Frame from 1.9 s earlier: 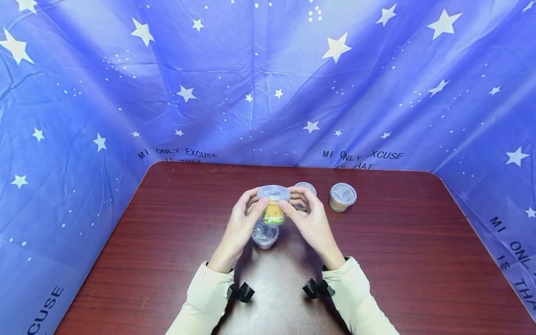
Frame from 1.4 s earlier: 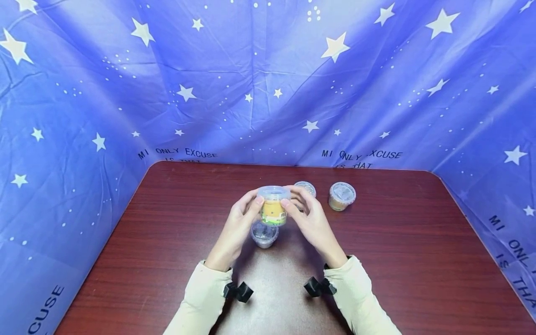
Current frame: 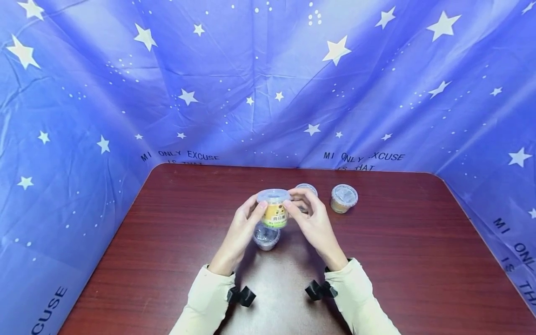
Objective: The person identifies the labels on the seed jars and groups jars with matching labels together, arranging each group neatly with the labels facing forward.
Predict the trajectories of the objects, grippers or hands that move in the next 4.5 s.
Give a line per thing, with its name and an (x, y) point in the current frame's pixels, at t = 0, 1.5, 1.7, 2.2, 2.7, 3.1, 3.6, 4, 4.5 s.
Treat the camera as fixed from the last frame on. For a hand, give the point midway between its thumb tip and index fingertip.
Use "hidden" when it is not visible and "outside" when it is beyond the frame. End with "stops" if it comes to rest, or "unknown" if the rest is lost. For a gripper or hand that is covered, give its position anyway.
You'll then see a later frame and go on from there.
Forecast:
clear seed jar with yellow label: (274, 207) (273, 205) (272, 204) (267, 199) stops
left hand: (272, 198) (270, 197) (269, 196) (263, 191) (262, 191) (260, 192) (261, 193) (261, 195) (258, 191)
right hand: (289, 199) (287, 196) (286, 194) (280, 192) (277, 193) (276, 192) (276, 194) stops

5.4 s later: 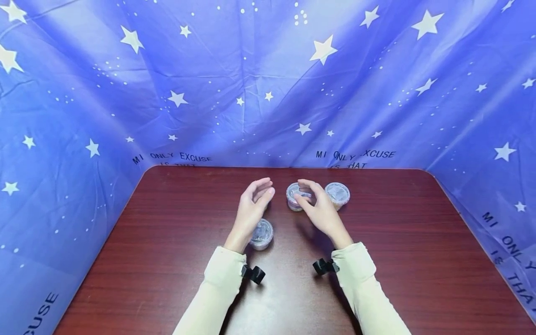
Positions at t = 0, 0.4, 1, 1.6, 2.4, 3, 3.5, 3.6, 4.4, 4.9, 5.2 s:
clear seed jar with purple label: (297, 196) (297, 196) (297, 196) (297, 193) (298, 193) (297, 190) (294, 189) (292, 190) (280, 197) (275, 201) (274, 202)
left hand: (275, 185) (290, 188) (294, 191) (294, 193) (296, 193) (297, 189) (294, 187) (292, 187) (277, 191) (272, 192) (270, 192)
right hand: (301, 189) (309, 190) (312, 192) (311, 194) (312, 193) (313, 190) (310, 187) (309, 187) (300, 192) (296, 194) (291, 192)

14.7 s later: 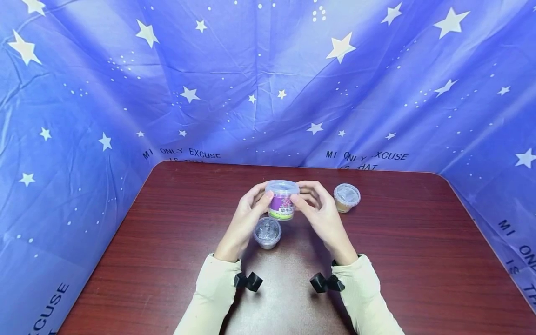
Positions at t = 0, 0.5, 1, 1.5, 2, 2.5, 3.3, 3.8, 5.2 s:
clear seed jar with purple label: (282, 200) (284, 201) (287, 201) (289, 202) (295, 206) (299, 214) (303, 222) (305, 226) (309, 232)
left hand: (278, 189) (280, 189) (284, 190) (285, 191) (290, 196) (297, 207) (302, 216) (306, 223) (310, 229)
right hand: (297, 191) (298, 191) (300, 192) (304, 191) (309, 195) (312, 205) (316, 215) (316, 223) (319, 230)

